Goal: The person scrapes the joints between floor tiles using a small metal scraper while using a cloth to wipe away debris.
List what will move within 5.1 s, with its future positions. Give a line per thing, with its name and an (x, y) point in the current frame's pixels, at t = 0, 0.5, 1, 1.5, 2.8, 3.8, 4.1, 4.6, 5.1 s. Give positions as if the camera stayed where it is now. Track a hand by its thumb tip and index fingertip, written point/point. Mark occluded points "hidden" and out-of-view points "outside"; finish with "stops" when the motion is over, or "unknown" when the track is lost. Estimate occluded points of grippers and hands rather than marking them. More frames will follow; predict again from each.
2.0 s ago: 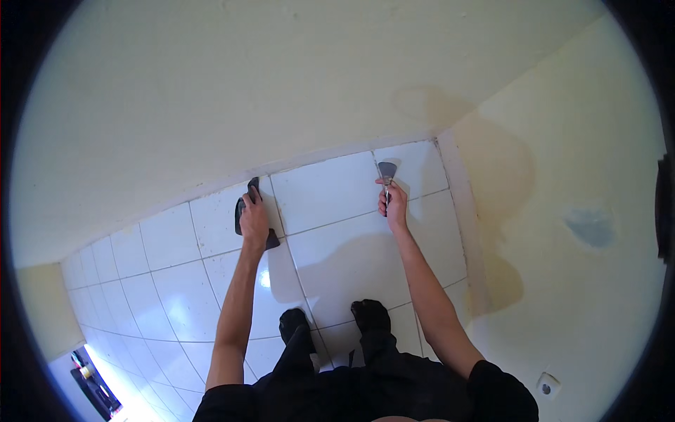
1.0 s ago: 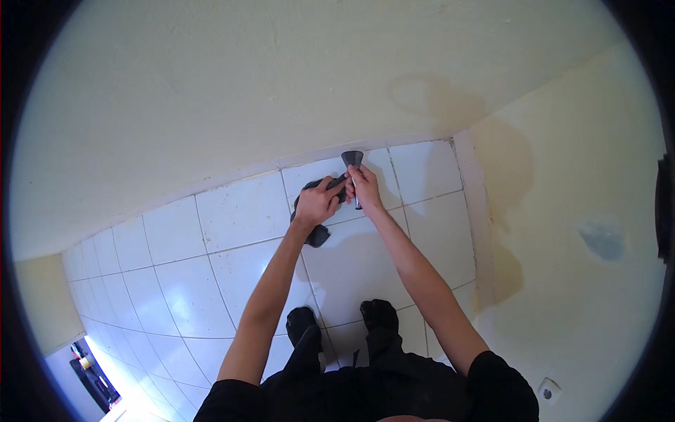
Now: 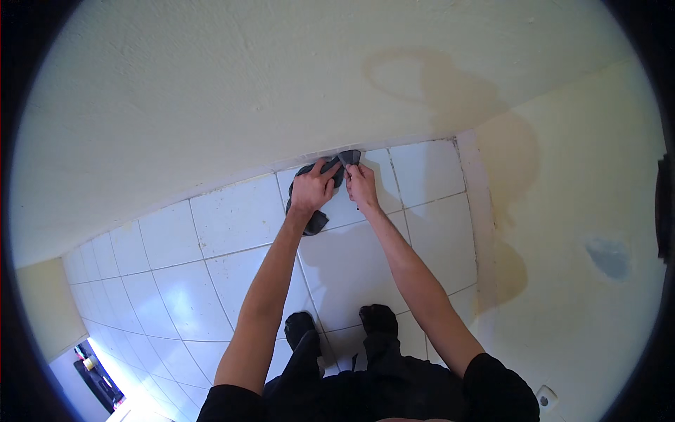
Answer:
small metal scraper: (350, 165) (350, 165) (350, 164) (353, 163) (353, 161) (316, 217) (376, 217) (400, 215) (400, 213)
dark gray cloth: (310, 191) (310, 191) (310, 191) (310, 191) (312, 191) (297, 235) (334, 214) (328, 187) (282, 218)
left hand: (331, 180)/(339, 165) (330, 181)/(338, 165) (330, 180)/(340, 165) (330, 180)/(340, 163) (329, 180)/(338, 164) (282, 215)/(297, 197) (337, 196)/(349, 172) (346, 180)/(356, 155) (298, 211)/(302, 187)

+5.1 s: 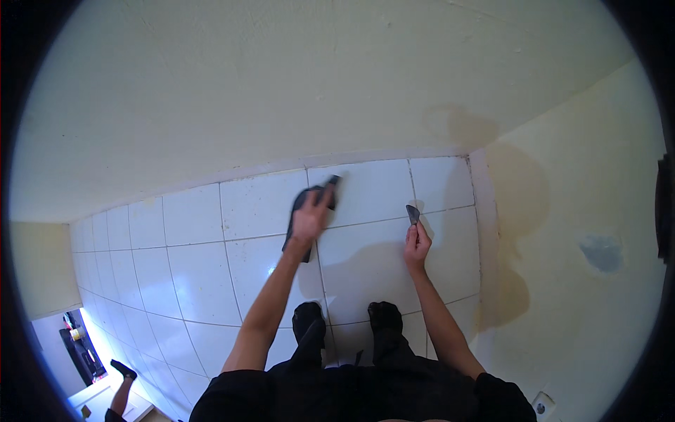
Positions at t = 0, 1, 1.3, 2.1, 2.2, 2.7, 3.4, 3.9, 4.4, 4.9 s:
dark gray cloth: (308, 211) (296, 221) (357, 191) (300, 208) (292, 208) (348, 191) (314, 210) (315, 196) (322, 205) (326, 201)
left hand: (322, 207)/(331, 184) (292, 200)/(282, 187) (380, 195)/(398, 176) (295, 188)/(285, 174) (286, 188)/(276, 175) (374, 188)/(389, 168) (332, 208)/(339, 182) (327, 191)/(322, 181) (342, 202)/(346, 177) (341, 189)/(344, 168)

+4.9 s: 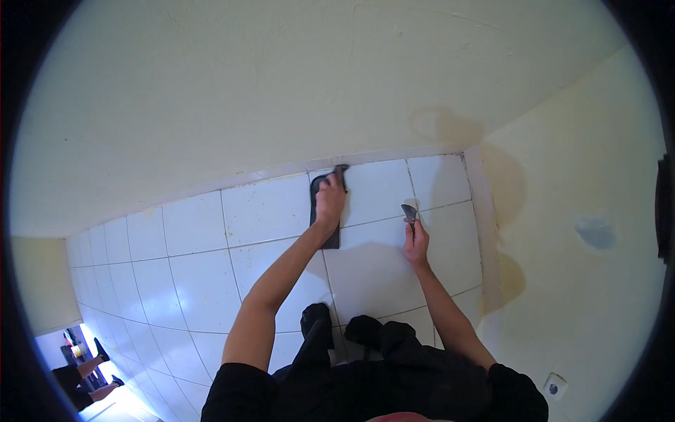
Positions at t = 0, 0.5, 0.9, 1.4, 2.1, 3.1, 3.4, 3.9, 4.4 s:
small metal scraper: (411, 218) (410, 219) (410, 220) (408, 218) (411, 218) (331, 232) (373, 227) (466, 231) (451, 221)
dark gray cloth: (325, 204) (328, 209) (344, 192) (290, 225) (315, 207) (302, 243) (283, 247) (386, 203) (323, 202)
left hand: (339, 191)/(342, 170) (345, 207)/(353, 180) (369, 182)/(380, 161) (282, 202)/(269, 182) (333, 192)/(335, 170) (303, 227)/(316, 228) (291, 220)/(297, 215) (414, 219)/(428, 210) (352, 195)/(357, 173)
right hand: (410, 225)/(408, 221) (409, 225)/(407, 221) (410, 226)/(408, 222) (408, 225)/(405, 221) (412, 225)/(406, 219) (332, 245)/(326, 237) (371, 235)/(372, 241) (457, 229)/(452, 241) (444, 221)/(438, 232)

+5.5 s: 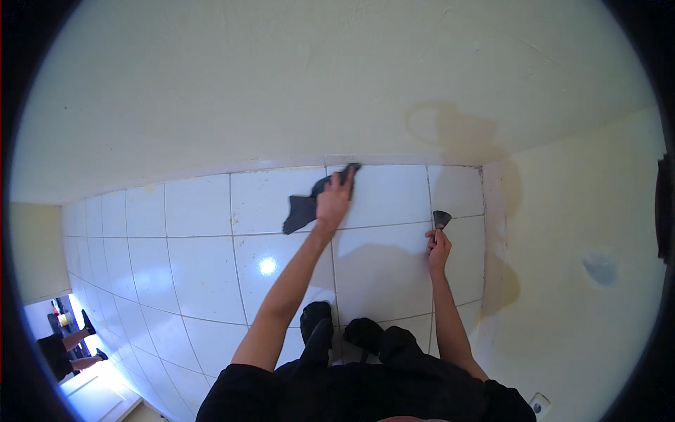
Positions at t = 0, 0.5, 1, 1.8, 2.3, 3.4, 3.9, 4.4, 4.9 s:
small metal scraper: (440, 226) (409, 213) (379, 192) (377, 190) (375, 189) (425, 209) stops
dark gray cloth: (316, 200) (291, 202) (303, 198) (303, 198) (304, 198) (337, 195) (310, 206) (364, 179) (264, 202)
left hand: (342, 191)/(349, 167) (314, 191)/(315, 166) (330, 196)/(339, 175) (329, 196)/(340, 176) (329, 196)/(340, 177) (361, 191)/(375, 168) (332, 214)/(346, 192) (394, 182)/(408, 166) (286, 190)/(296, 167)
right hand: (439, 230)/(428, 237) (413, 221)/(416, 207) (383, 208)/(380, 186) (377, 203)/(378, 184) (377, 201)/(377, 183) (419, 216)/(426, 203) (423, 218)/(431, 204) stops

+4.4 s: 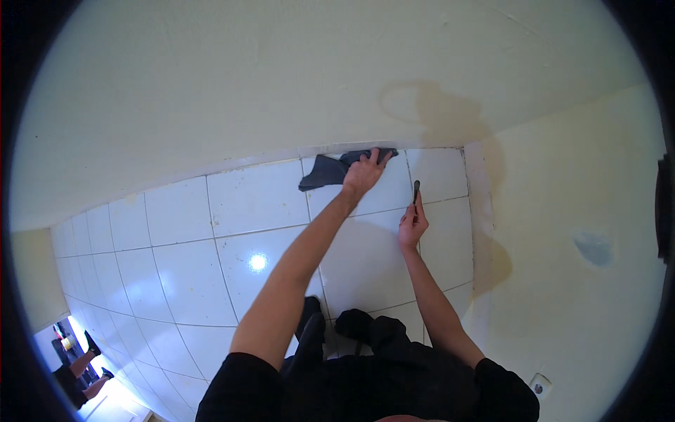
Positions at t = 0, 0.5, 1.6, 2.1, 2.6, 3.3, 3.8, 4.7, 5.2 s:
small metal scraper: (416, 196) (411, 194) (292, 245) (417, 217) (422, 210) stops
dark gray cloth: (343, 168) (243, 201) (251, 254) (337, 227) (246, 198) (318, 181) (244, 206) (242, 208) (346, 210)
left hand: (374, 169)/(387, 152) (264, 187)/(272, 163) (259, 246)/(274, 239) (364, 233)/(385, 221) (258, 189)/(261, 166) (345, 177)/(359, 157) (250, 202)/(248, 177) (255, 195)/(252, 170) (375, 214)/(394, 202)
right hand: (410, 204)/(418, 191) (407, 203)/(413, 189) (306, 252)/(297, 241) (412, 219)/(413, 209) (415, 217)/(413, 217) stops

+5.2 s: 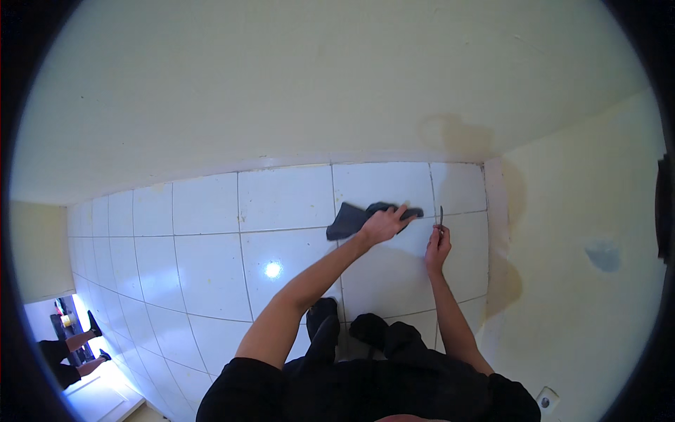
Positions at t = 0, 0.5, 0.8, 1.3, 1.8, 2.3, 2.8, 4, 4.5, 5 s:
small metal scraper: (441, 223) (438, 222) (410, 209) (365, 184) (362, 176) (361, 176) (363, 175) (357, 175) (360, 176) (357, 187)
dark gray cloth: (369, 218) (286, 196) (271, 213) (293, 199) stops
left hand: (396, 223)/(416, 213) (305, 189)/(317, 168) (287, 201)/(292, 181) (315, 195)/(326, 180) stops
right hand: (435, 230)/(433, 227) (433, 229)/(432, 226) (409, 219)/(416, 203) (367, 200)/(368, 177) (361, 192)/(366, 172) (359, 193)/(365, 172) (362, 187)/(366, 168) (354, 188)/(361, 169) (358, 188)/(364, 169) (356, 199)/(359, 180)

